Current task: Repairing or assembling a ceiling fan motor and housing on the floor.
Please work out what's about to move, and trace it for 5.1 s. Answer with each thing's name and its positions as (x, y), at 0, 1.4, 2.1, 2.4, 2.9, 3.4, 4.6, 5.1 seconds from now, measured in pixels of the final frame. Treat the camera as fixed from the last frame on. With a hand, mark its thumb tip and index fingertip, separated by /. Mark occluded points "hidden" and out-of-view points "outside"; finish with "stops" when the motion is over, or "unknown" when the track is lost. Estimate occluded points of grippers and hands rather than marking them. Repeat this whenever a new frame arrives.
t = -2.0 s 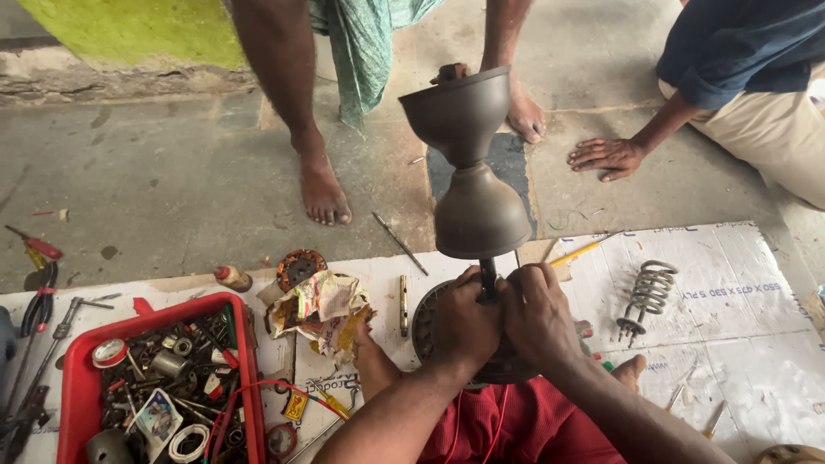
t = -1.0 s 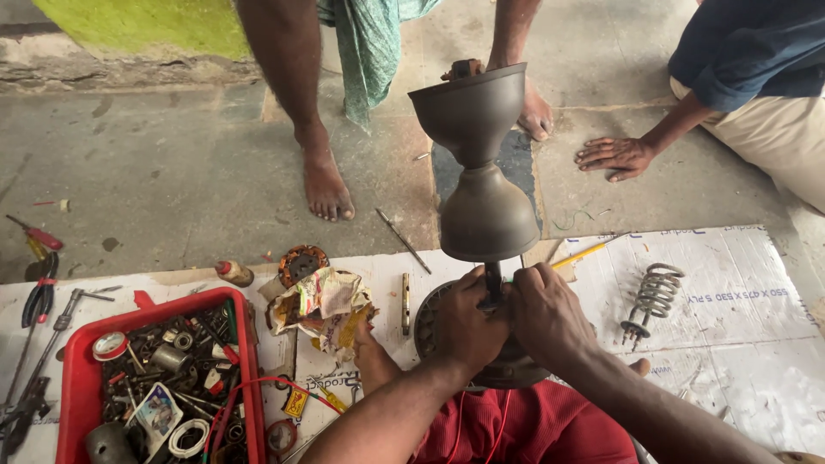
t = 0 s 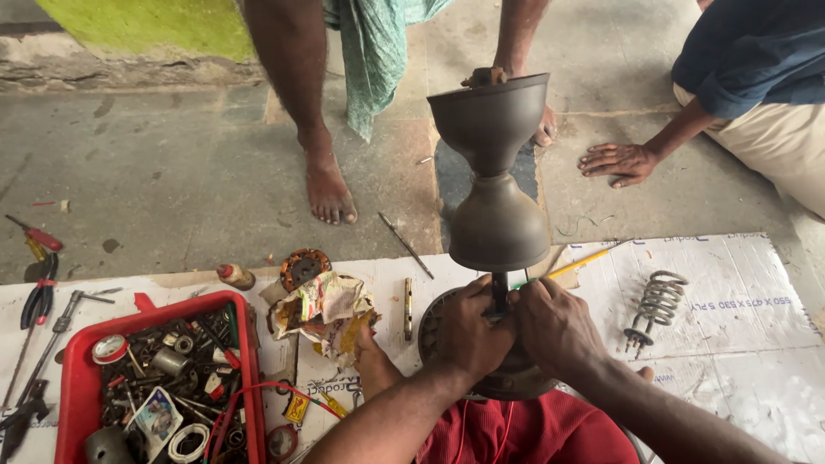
ceiling fan motor with downrod and dark canopies: (498, 228) (555, 245) (520, 221) (523, 229) (526, 235) (512, 225) (524, 233) (524, 233)
yellow-handled pliers: hidden (594, 457) (571, 341) (565, 348) (567, 360) (578, 337) (580, 348) (573, 344)
left hand: (517, 303)/(508, 297) (513, 321)/(504, 311) (501, 309)/(492, 302) (499, 313)/(488, 307) (497, 311)/(491, 304) (503, 313)/(490, 305) (505, 318)/(491, 314) (501, 316)/(490, 314)
right hand: (516, 298)/(527, 300) outside (580, 393)/(575, 357) (577, 388)/(556, 350) (615, 407)/(600, 425) (588, 395)/(576, 353) (596, 410)/(594, 371) (594, 395)/(580, 362)

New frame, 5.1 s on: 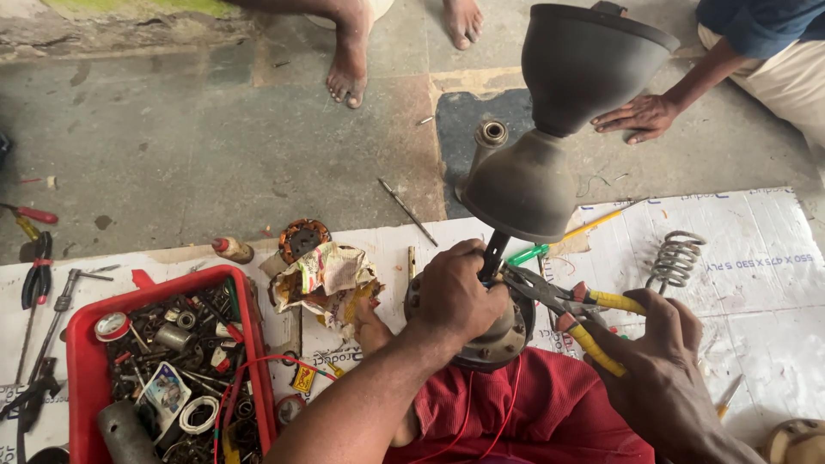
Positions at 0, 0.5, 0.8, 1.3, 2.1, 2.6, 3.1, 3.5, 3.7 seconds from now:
yellow-handled pliers: (571, 307) (581, 340) (587, 315) (573, 305) (579, 456) outside stops
right hand: (592, 356)/(578, 324) (653, 438)/(624, 424) (596, 370)/(581, 328) (598, 357)/(586, 329) (652, 398)/(646, 382) (504, 284)/(510, 275) (518, 269)/(511, 269) stops

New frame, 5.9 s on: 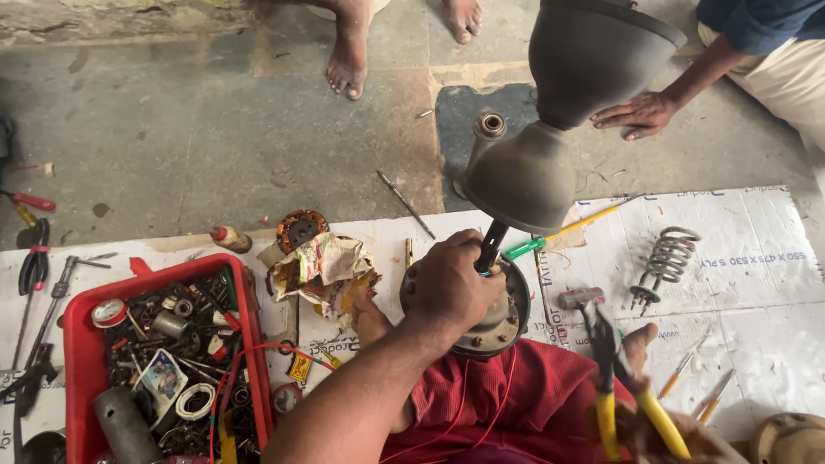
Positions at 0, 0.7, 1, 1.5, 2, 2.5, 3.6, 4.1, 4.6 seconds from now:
yellow-handled pliers: hidden (564, 292) (564, 311) (575, 294) (561, 287) (578, 301) (564, 290) (572, 307) (588, 313)

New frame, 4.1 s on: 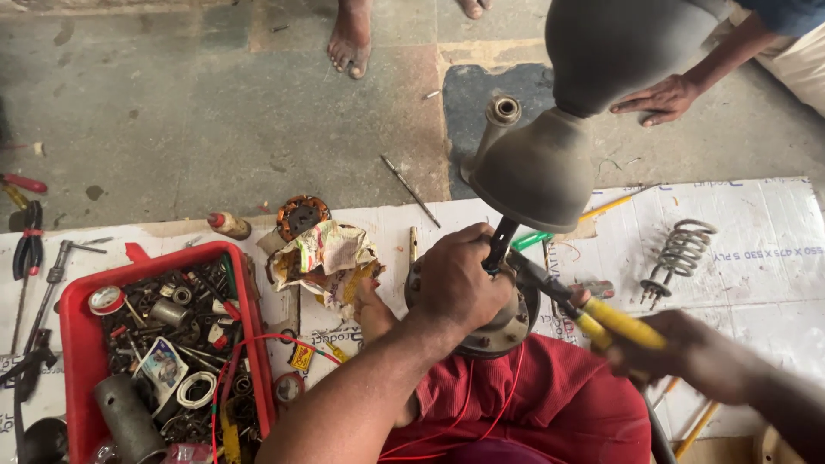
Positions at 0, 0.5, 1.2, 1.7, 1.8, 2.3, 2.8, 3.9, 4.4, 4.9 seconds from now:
ceiling fan motor with downrod and dark canopies: (535, 175) (523, 171) (524, 168) (527, 170) (540, 178) (562, 197) (558, 195) (555, 193) (565, 197) (600, 214)
yellow-handled pliers: (576, 303) (593, 310) (573, 285) (571, 289) (573, 299) (578, 325) (569, 320) (569, 320) (582, 326) (601, 336)
left hand: (502, 268)/(493, 263) (504, 266)/(489, 258) (500, 263)/(490, 255) (503, 266)/(493, 256) (505, 270)/(496, 264) (503, 277)/(506, 268) (505, 282)/(502, 273) (503, 280)/(502, 268) (507, 284)/(502, 276) (524, 293)/(522, 271)
right hand: (617, 354)/(612, 347) (613, 380)/(599, 333) (593, 346)/(589, 309) (592, 345)/(594, 285) (592, 348)/(603, 274) (652, 371)/(587, 349) (582, 398)/(574, 336) (576, 391)/(563, 336) (617, 381)/(591, 341) (647, 377)/(608, 347)

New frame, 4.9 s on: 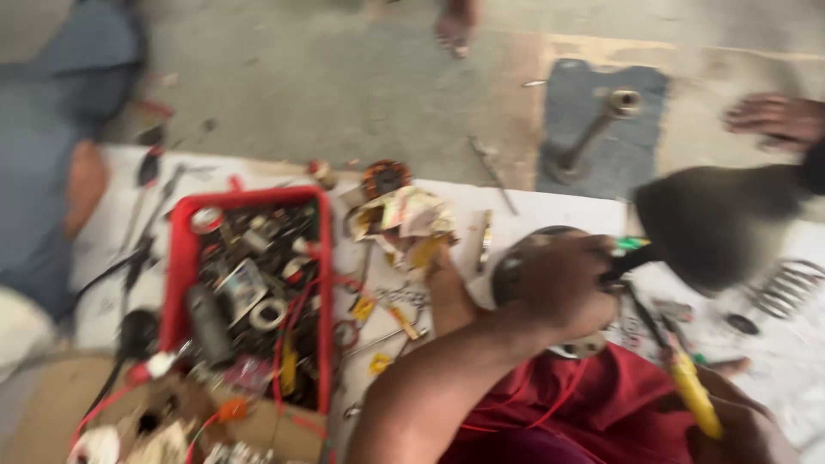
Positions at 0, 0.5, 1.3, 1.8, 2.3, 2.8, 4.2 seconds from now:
ceiling fan motor with downrod and dark canopies: (709, 229) (645, 243) (725, 216) stops
yellow-handled pliers: (677, 357) (672, 331) (655, 343) (654, 348) (651, 342) hidden (659, 344)
left hand: (609, 289)/(612, 267) (602, 303)/(618, 246) (210, 288)/(206, 283) (85, 352)/(87, 338) (85, 364)/(96, 361) (221, 345)/(214, 341) (455, 333)/(465, 319)
right hand: (721, 411)/(683, 369) (683, 368)/(657, 348) (673, 399)/(654, 382) (669, 403)/(654, 373) (656, 395)/(639, 359) (620, 363)/(596, 339) (666, 399)/(662, 381)

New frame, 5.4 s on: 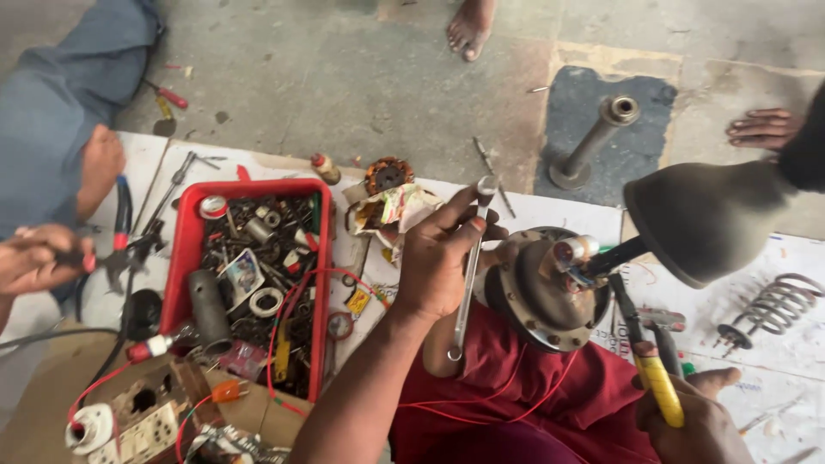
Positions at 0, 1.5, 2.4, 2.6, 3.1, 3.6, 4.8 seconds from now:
ceiling fan motor with downrod and dark canopies: (699, 219) (699, 219) (699, 219) (699, 219) (699, 219) (697, 215) (702, 203)
yellow-handled pliers: (643, 349) (625, 348) (642, 353) (656, 359) (663, 347) (638, 346) (630, 334)
small silver spanner: hidden (387, 381) (355, 372) (320, 372) (404, 313) hidden hidden
left hand: (479, 219)/(488, 191) (462, 417)/(464, 405) (362, 374)/(368, 370) (331, 342)/(324, 311) (412, 308)/(424, 292) (584, 237)/(601, 229) (604, 276)/(599, 244)
right hand: (649, 412)/(644, 408) (620, 401)/(620, 379) (648, 418)/(635, 386) (663, 425)/(651, 399) (666, 421)/(658, 403) (640, 405)/(644, 367) (628, 383)/(633, 387)

